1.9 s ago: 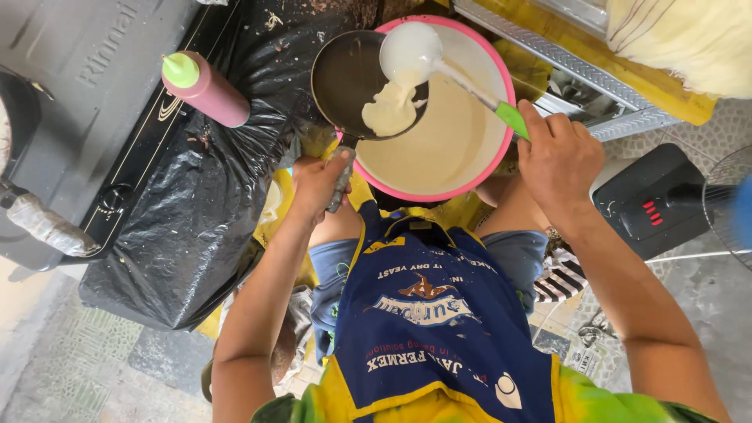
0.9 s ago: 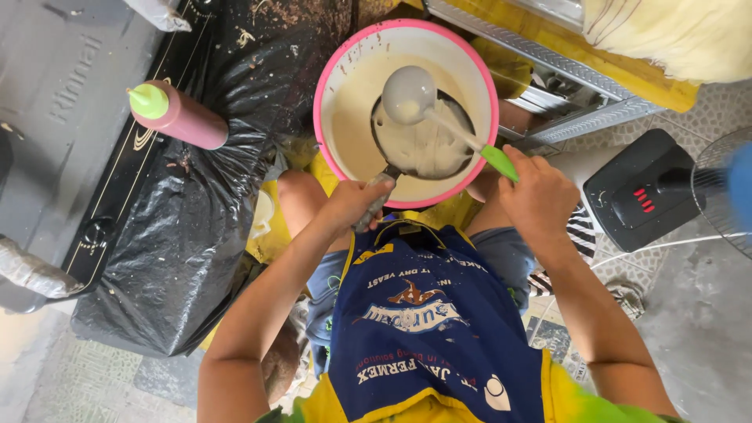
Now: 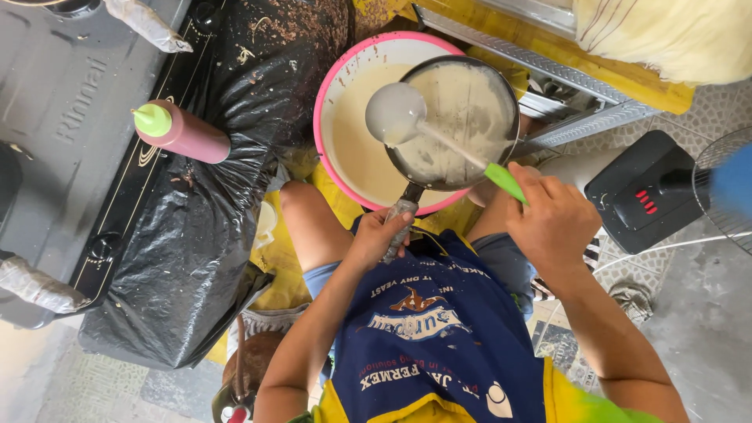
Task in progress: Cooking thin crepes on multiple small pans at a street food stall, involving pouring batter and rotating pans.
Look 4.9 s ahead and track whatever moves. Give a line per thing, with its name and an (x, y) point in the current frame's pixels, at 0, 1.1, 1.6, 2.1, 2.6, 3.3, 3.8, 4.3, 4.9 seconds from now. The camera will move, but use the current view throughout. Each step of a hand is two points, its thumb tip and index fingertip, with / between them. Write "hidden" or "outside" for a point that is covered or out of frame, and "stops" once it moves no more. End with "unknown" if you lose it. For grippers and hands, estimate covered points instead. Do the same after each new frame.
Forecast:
small black frying pan with wrapped handle: (452, 123) (393, 116) (383, 104) (398, 104) (390, 100) (383, 100) (390, 102) (382, 101) (376, 101)
ladle with green handle: (449, 143) (438, 140) (399, 137) (421, 185) (404, 156) (452, 122) (441, 182) (440, 140) (410, 127)
left hand: (410, 214)/(407, 225) (348, 199)/(330, 190) (341, 199)/(321, 190) (351, 200)/(331, 190) (347, 196)/(325, 187) (344, 201)/(323, 192) (350, 203)/(327, 194) (345, 202)/(322, 193) (344, 202)/(320, 195)
right hand: (525, 186)/(514, 168) (467, 156)/(464, 144) (412, 148)/(409, 131) (460, 216)/(449, 196) (431, 184)/(419, 163) (476, 166)/(470, 139) (469, 221)/(465, 196) (458, 177)/(456, 153) (435, 165)/(430, 140)

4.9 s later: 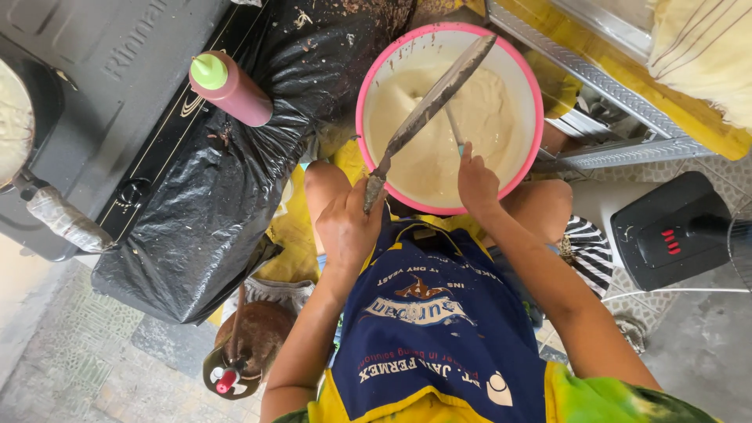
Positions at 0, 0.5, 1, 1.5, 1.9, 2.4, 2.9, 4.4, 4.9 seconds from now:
small black frying pan with wrapped handle: (441, 95) (455, 101) (434, 100) (397, 100) (394, 110) outside outside outside outside
small black frying pan with wrapped handle: hidden hidden hidden outside outside outside outside (8, 190) (311, 129)
ladle with green handle: (454, 127) (483, 180) (492, 189) (488, 192) (508, 200) stops
sauce squeeze bottle with green cap: (233, 90) (233, 90) (233, 90) (233, 90) (233, 90) (233, 90) (233, 90) (233, 90) (415, 125)
left hand: (386, 192)/(364, 181) (395, 198)/(374, 186) (390, 203)/(368, 191) (379, 198)/(371, 196) (370, 183)/(373, 198) outside outside (247, 268)/(221, 262) (319, 239)/(315, 261)
right hand: (471, 170)/(471, 143) (496, 219)/(502, 197) (507, 203)/(503, 201) (502, 205)/(503, 199) outside outside (699, 11)/outside (252, 124)/(281, 53) (377, 144)/(404, 79)

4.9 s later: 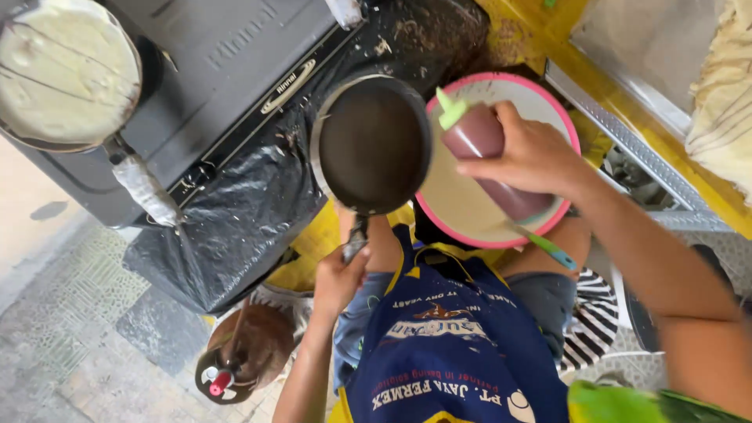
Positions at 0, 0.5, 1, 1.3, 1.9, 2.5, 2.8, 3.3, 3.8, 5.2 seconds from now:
small black frying pan with wrapped handle: (371, 145) (527, 191) (461, 147) (226, 148) (451, 165) (475, 147) (485, 144) (477, 128) (521, 164) (519, 153)
ladle with green handle: (538, 241) (538, 241) (538, 241) (535, 235) (529, 225) (571, 204) (547, 176) (561, 143) (566, 168) (568, 212)
sauce squeeze bottle with green cap: (493, 159) (578, 245) (565, 135) (338, 86) (328, 94) stops
left hand: (367, 249)/(360, 270) (473, 265)/(457, 275) (420, 245)/(411, 264) (309, 275)/(311, 291) (411, 248)/(393, 256) (424, 207)/(393, 210) (439, 198)/(429, 213) (439, 210)/(444, 228) (475, 200)/(465, 218) (449, 213)/(429, 201)
right hand: (457, 169)/(485, 116) (555, 255)/(573, 218) (541, 128)/(571, 106) (330, 111)/(340, 69) (549, 237)/(551, 244) (632, 241)/(624, 216) (604, 228)/(595, 203) (621, 205)/(614, 177) (606, 234)/(613, 207) (597, 249)/(598, 234)

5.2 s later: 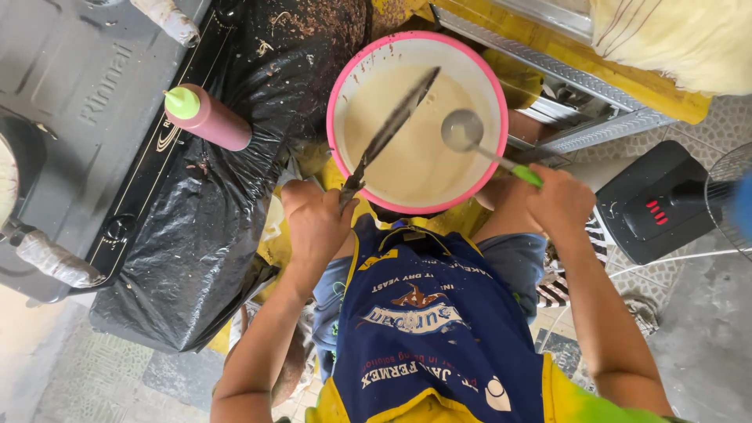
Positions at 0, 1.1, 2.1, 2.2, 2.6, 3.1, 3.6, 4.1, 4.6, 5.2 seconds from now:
small black frying pan with wrapped handle: (399, 118) (378, 136) outside outside outside outside outside stops
small black frying pan with wrapped handle: (7, 182) (7, 182) outside outside outside outside outside (61, 264) (375, 160) (434, 160)
ladle with green handle: (493, 156) hidden (484, 195) stops
sauce squeeze bottle with green cap: (209, 119) (209, 119) (209, 119) (209, 119) (209, 119) (209, 119) (209, 119) (213, 120) (436, 189) (511, 203)
left hand: (357, 196)/(333, 190) (345, 208)/(343, 198) (33, 239)/(60, 239) (33, 243)/(60, 242) unknown
right hand: (529, 185)/(529, 168) (191, 243)/(202, 238) (514, 74)/(463, 60) (538, 68)/(490, 52) outside outside (406, 44)/(405, 75) (199, 165)/(218, 89) (398, 212)/(410, 161) (477, 212)/(497, 174)

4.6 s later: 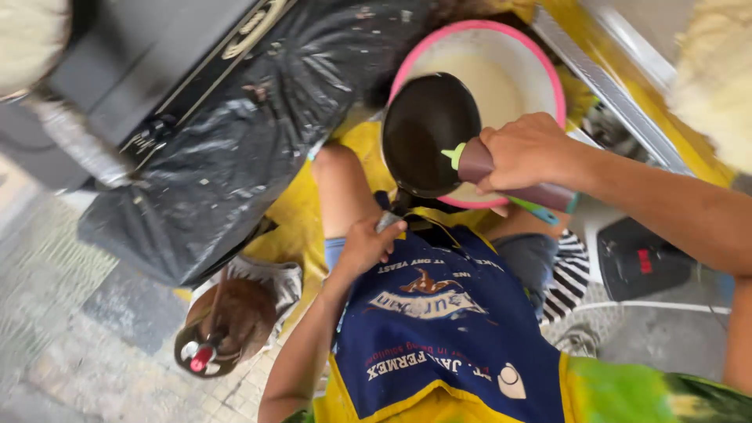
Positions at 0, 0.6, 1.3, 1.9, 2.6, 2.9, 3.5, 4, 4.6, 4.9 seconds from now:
small black frying pan with wrapped handle: (431, 135) (499, 147) (125, 112) (443, 117) (469, 101) (439, 73) (495, 69) (510, 126) (476, 108) (493, 121)
ladle with green handle: (529, 208) (529, 208) (529, 208) (533, 167) (537, 130) (554, 87) (532, 126) (557, 121) (559, 149) (509, 182)
sauce squeeze bottle with green cap: (511, 176) (577, 208) (289, 32) stops
left hand: (402, 224)/(395, 232) (449, 226)/(434, 237) (293, 259)/(291, 257) (402, 193)/(382, 198) (430, 151)/(413, 171) (406, 142)/(403, 165) (457, 144)/(456, 166) (465, 182)/(449, 193) (437, 177)/(415, 170) (422, 172)/(418, 155)
right hand: (472, 187)/(491, 142) (544, 208)/(565, 178) (293, 72)/(312, 5) (558, 182)/(558, 183) (593, 182)/(594, 152) (600, 154)/(608, 123) (584, 187)/(586, 160) (582, 185)/(598, 163) (586, 196)/(591, 181) (545, 208)/(536, 195)

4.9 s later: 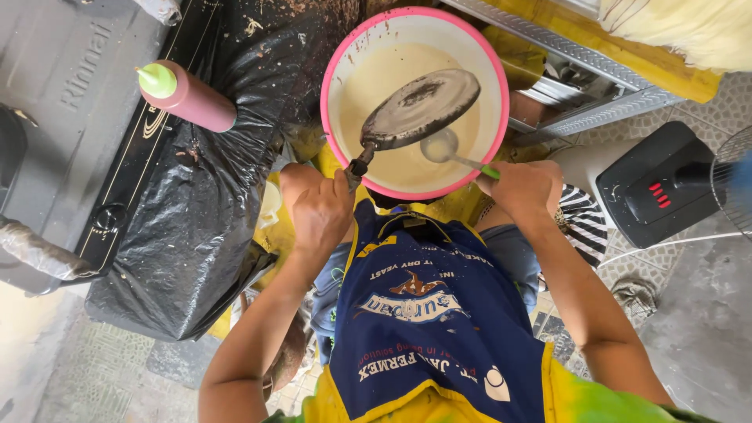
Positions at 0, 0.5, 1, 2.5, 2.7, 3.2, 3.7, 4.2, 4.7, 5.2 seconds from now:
small black frying pan with wrapped handle: (161, 9) (161, 9) (161, 9) outside outside outside (93, 78) (150, 190) (428, 138) (400, 120)
small black frying pan with wrapped handle: (421, 108) (415, 105) (410, 92) outside outside outside outside outside hidden hidden
ladle with green handle: (463, 161) (459, 176) (486, 183) stops
sauce squeeze bottle with green cap: (188, 98) (188, 98) (188, 98) (188, 98) (188, 98) (188, 98) (209, 88) (234, 77) (476, 166) (478, 123)
left hand: (346, 186)/(337, 171) (348, 180)/(343, 175) (362, 176)/(350, 173) (242, 40)/(285, 45) (277, 97)/(304, 99) (319, 121)/(333, 114) (322, 185)/(294, 162) (243, 272)/(250, 279) (402, 222)/(399, 232) (374, 214)/(371, 231)
right hand: (499, 179)/(490, 168) (472, 182)/(474, 175) outside outside outside outside (297, 127)/(300, 155) (219, 95)/(221, 38) (457, 177)/(467, 131) (442, 131)/(468, 89)

